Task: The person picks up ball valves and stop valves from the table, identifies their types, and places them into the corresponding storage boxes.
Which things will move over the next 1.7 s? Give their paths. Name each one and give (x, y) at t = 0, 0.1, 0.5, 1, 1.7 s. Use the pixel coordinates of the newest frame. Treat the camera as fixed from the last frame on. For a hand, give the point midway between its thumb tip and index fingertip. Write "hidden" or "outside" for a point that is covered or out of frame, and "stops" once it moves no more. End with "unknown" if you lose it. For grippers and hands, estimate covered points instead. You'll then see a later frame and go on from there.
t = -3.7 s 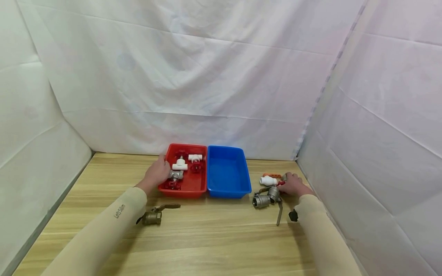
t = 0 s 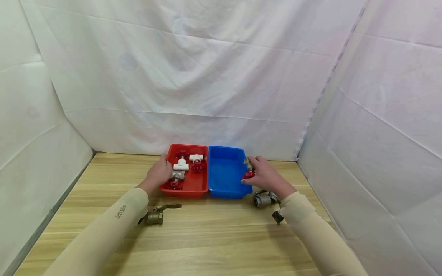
gray stop valve with red handwheel: hidden (248, 169) (244, 169) (239, 170) (229, 170)

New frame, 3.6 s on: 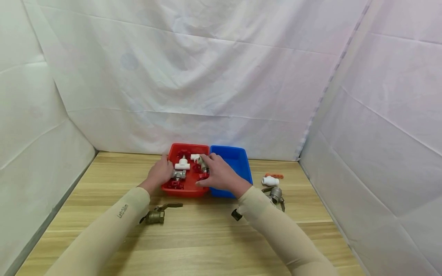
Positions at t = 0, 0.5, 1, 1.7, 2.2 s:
gray stop valve with red handwheel: (203, 169) (198, 168) (193, 167) (190, 164) (190, 166)
right hand: (196, 170) (191, 170) (187, 171) (184, 171) (186, 174)

